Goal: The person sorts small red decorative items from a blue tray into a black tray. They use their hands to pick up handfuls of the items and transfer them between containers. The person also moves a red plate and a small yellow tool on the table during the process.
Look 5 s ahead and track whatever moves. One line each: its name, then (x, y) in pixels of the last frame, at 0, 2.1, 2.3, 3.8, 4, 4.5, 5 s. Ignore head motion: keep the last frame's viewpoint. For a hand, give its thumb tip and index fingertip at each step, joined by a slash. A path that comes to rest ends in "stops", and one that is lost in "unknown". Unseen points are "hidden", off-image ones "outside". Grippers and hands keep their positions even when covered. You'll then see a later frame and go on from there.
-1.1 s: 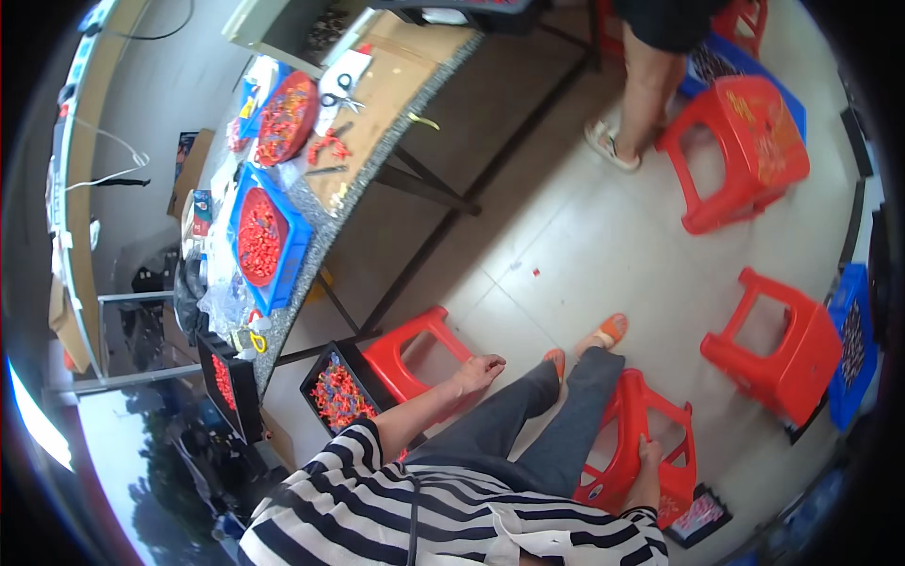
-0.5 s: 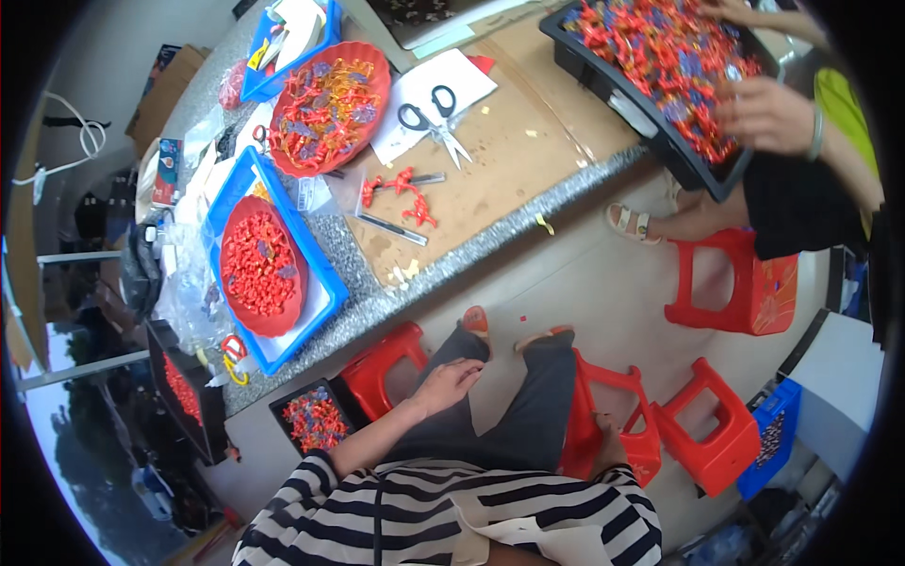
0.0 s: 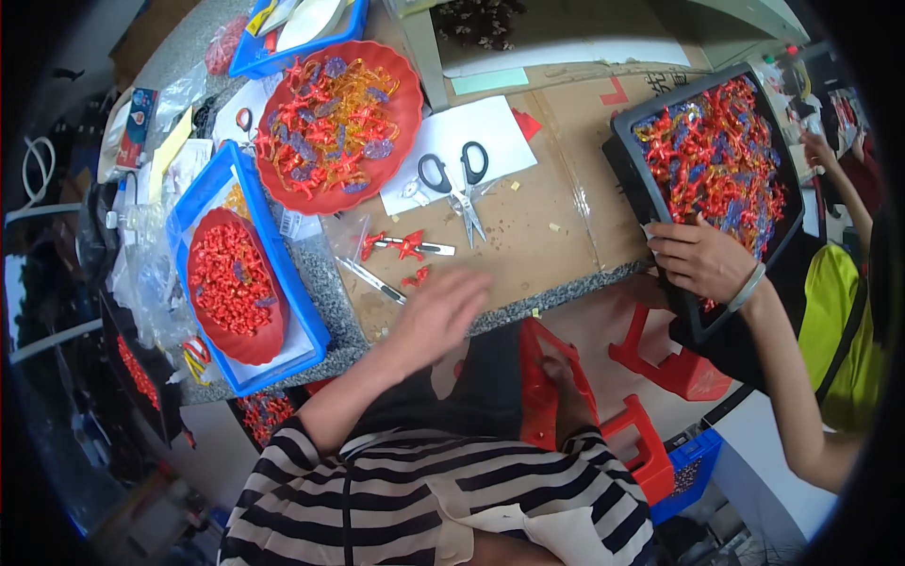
red plastic stool: (552, 385) (471, 395) stops
white paper sheet: (460, 150) (460, 150) (460, 150) (460, 150) (460, 150) (460, 150) (419, 174)
small clear plastic bag: (345, 233) (345, 233) (345, 233) (345, 233) (328, 210) (389, 149) (404, 133)
orange blade case: hidden hidden hidden (258, 147) (258, 147) (258, 147) (289, 126)
left hand: (480, 303)/(485, 280) (411, 245)/(432, 238) (393, 293)/(409, 289) (234, 342)/(240, 338) (209, 333)/(205, 324) (294, 136)/(281, 133) (309, 139)/(300, 131)

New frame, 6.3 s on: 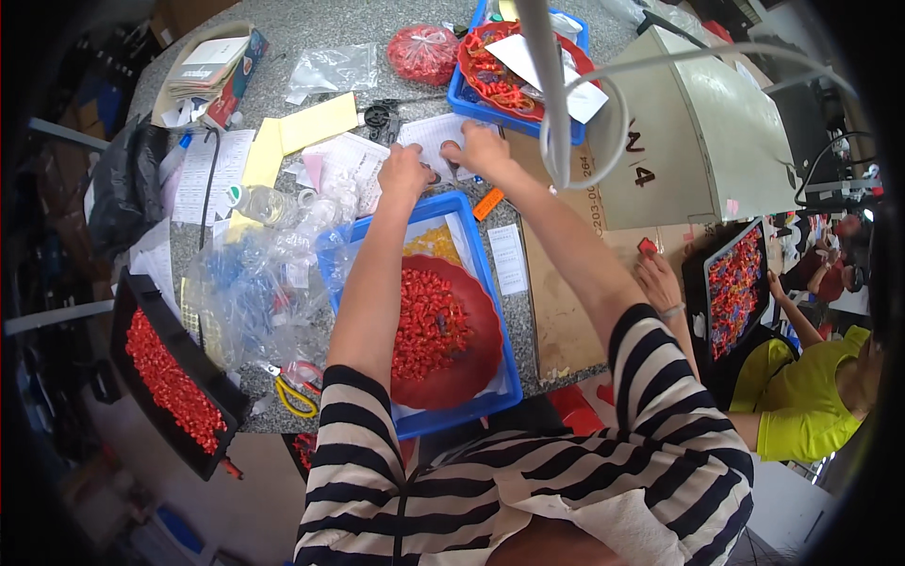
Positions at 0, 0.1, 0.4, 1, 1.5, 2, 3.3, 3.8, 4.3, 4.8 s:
red-brown handled scissors: (438, 163) (439, 160) (463, 91) (507, 78) stops
orange blade case: (488, 204) (488, 204) (488, 204) (487, 197) hidden hidden (558, 85) (558, 85) (558, 85) hidden
metal tweezers: hidden hidden hidden hidden hidden hidden (573, 255) (590, 159) (559, 103) (559, 103)
small red card: (646, 246) (646, 246) (646, 246) (646, 246) (646, 246) (646, 246) (646, 246) (646, 246) (646, 246) (587, 111)
left hand: (431, 173)/(417, 152) (432, 174)/(422, 154) (448, 112)/(433, 96) (408, 199)/(405, 184) (403, 198)/(402, 183) (417, 186)/(410, 179) (541, 197)/(549, 184) (531, 117)/(522, 105) (504, 98)/(496, 92) (440, 211)/(439, 200)
right hand: (450, 156)/(466, 140) (445, 160)/(457, 142) (468, 100)/(476, 84) (495, 199)/(486, 188) (532, 162)/(545, 143) (540, 229)/(550, 215) (560, 261)/(572, 255) (583, 159)/(581, 163) (585, 186)/(590, 176) (578, 133)/(600, 116)

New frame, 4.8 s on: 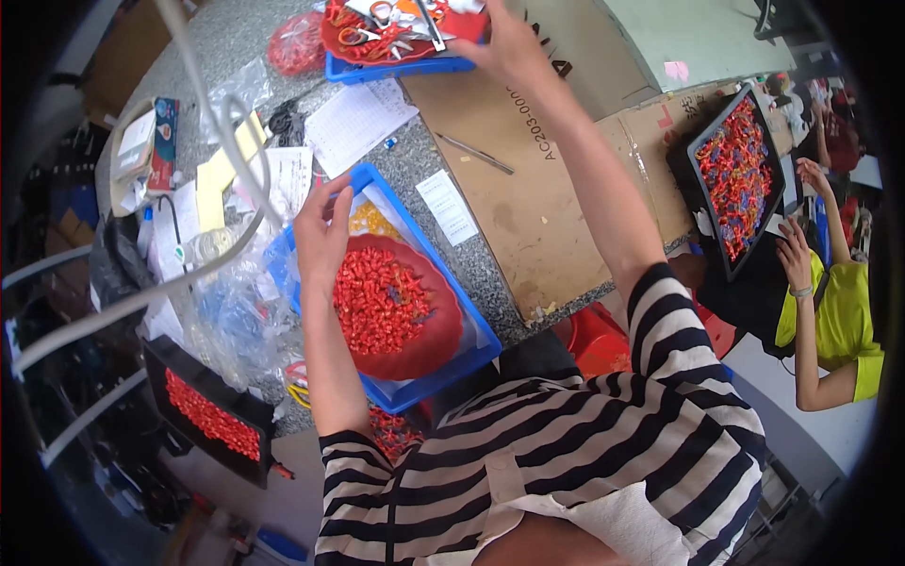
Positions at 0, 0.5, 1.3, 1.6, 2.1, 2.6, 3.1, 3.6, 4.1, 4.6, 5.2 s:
blue plastic tray: (385, 290) (385, 290) (385, 290) (385, 290) (393, 284) (418, 297) (425, 299) (418, 295) stops
red scalloped plate of red beads: (390, 307) (390, 307) (390, 307) (390, 307) (401, 298) (434, 307) (441, 311) (432, 311) stops
thin metal file: (475, 153) (482, 149) (476, 180) (456, 139) (423, 77) (393, 26) (393, 26) (393, 26) (393, 26) hidden hidden
long red pen: hidden hidden hidden hidden (321, 193) (321, 193) (306, 219) (260, 183) (257, 82) (257, 82) hidden
left hand: (344, 194)/(345, 183) (334, 307)/(334, 294) (435, 262)/(445, 250) (361, 310)/(364, 297) (358, 352)/(340, 346) (387, 369)/(374, 360) (396, 371)/(384, 364) (389, 368)/(378, 362) (390, 368)/(380, 362) (386, 360)/(372, 352) (380, 352)/(373, 350)
right hand: (462, 52)/(483, 23) (495, 176)/(499, 171) (494, 204)/(480, 219) (453, 13)/(457, 12) (386, 121)/(389, 114) (340, 146)/(337, 131) (335, 207)/(323, 198) (358, 118)/(351, 108) (346, 176)/(349, 155) (352, 42)/(370, 28) (449, 240)/(458, 234)

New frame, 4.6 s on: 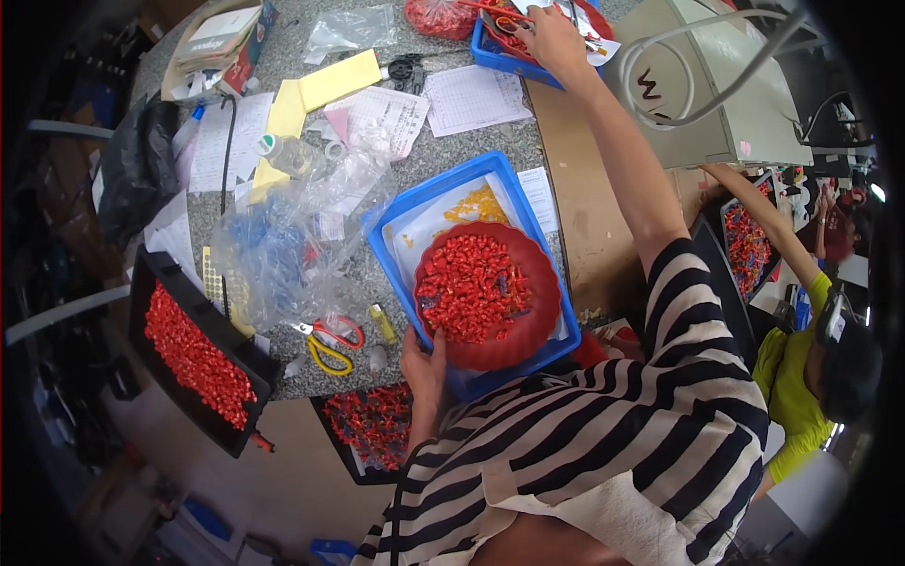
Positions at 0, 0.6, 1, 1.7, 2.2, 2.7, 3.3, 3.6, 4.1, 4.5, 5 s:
blue plastic tray: (475, 276) (474, 279) (473, 279) (476, 279) (526, 312) (523, 329) (412, 371) (392, 381) (365, 396) (346, 405) (360, 389)
red scalloped plate of red beads: (486, 296) (485, 295) (484, 297) (485, 302) (535, 336) (538, 348) (423, 396) (404, 404) (377, 416) (359, 423) (371, 404)
small white paper slip: (537, 198) (537, 198) (537, 198) (537, 198) (537, 198) (537, 198) (539, 191) (513, 155) (457, 118) stops
left hand: (439, 330)/(421, 320) (433, 321)/(420, 320) (423, 335)/(418, 330) (441, 354)/(434, 344) (483, 388)/(475, 376) (486, 401)/(472, 386) (401, 466)/(399, 438) unknown
right hand: (515, 31)/(530, 27) (537, 227)/(536, 227) (528, 246)/(543, 226) (531, 248)/(535, 235) (584, 299)/(587, 288) (584, 316)/(586, 306) (527, 203)/(532, 186) (510, 165)/(510, 151) (362, 165)/(374, 132) (307, 239)/(301, 205) (279, 233)/(263, 219)

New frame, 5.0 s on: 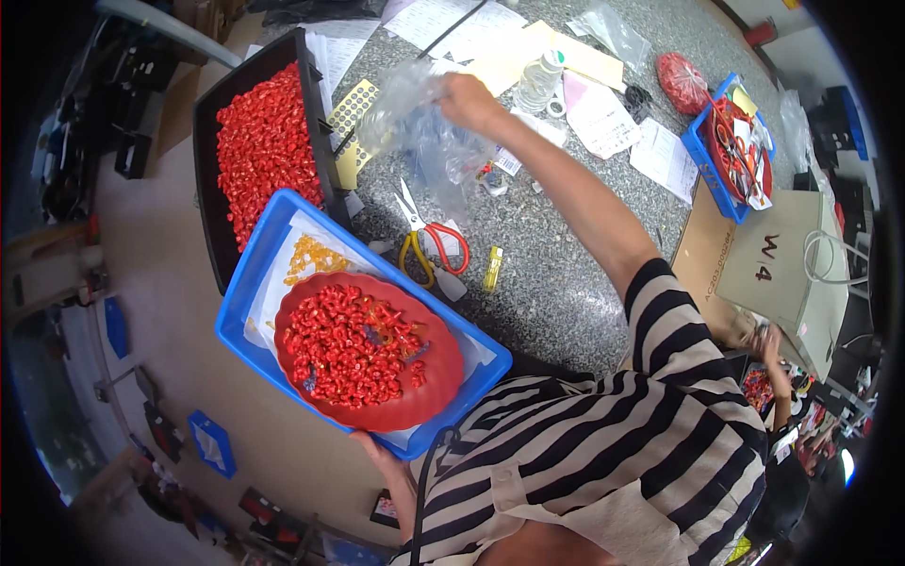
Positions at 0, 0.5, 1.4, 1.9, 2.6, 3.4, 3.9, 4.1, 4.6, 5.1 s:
blue plastic tray: (356, 328) (341, 310) (383, 312) (394, 311) (380, 314) (358, 335) (345, 326) (342, 330) (334, 337) (346, 325)
red scalloped plate of red beads: (368, 351) (354, 333) (381, 336) (392, 335) (381, 331) (362, 351) (344, 340) (342, 344) (338, 352) (346, 338)
large clear plastic bag with blue pieces: (431, 134) (516, 120) (753, 97) (745, 103) (758, 130) stops
small white round cup: hidden hidden (547, 135) (547, 135) (547, 135) (559, 146) (612, 118) stops
small red plastic sprig: (486, 173) (486, 173) (486, 173) (486, 173) (486, 173) (486, 173) (486, 173) (486, 173) (526, 182) hidden
left hand: (348, 435)/(355, 403) (325, 429)/(333, 396) (347, 437)/(356, 412) (354, 435)/(364, 410) (345, 432)/(359, 405) (345, 429)/(344, 409) (323, 419)/(335, 395) stops
right hand: (437, 105)/(429, 83) (520, 62)/(503, 55) (766, 101)/(763, 92) (765, 103)/(762, 95) (769, 109)/(784, 119) (549, 155)/(574, 127) (567, 167)/(588, 144) (534, 197)/(535, 182) (532, 199)/(534, 183) (747, 175)/(751, 170)

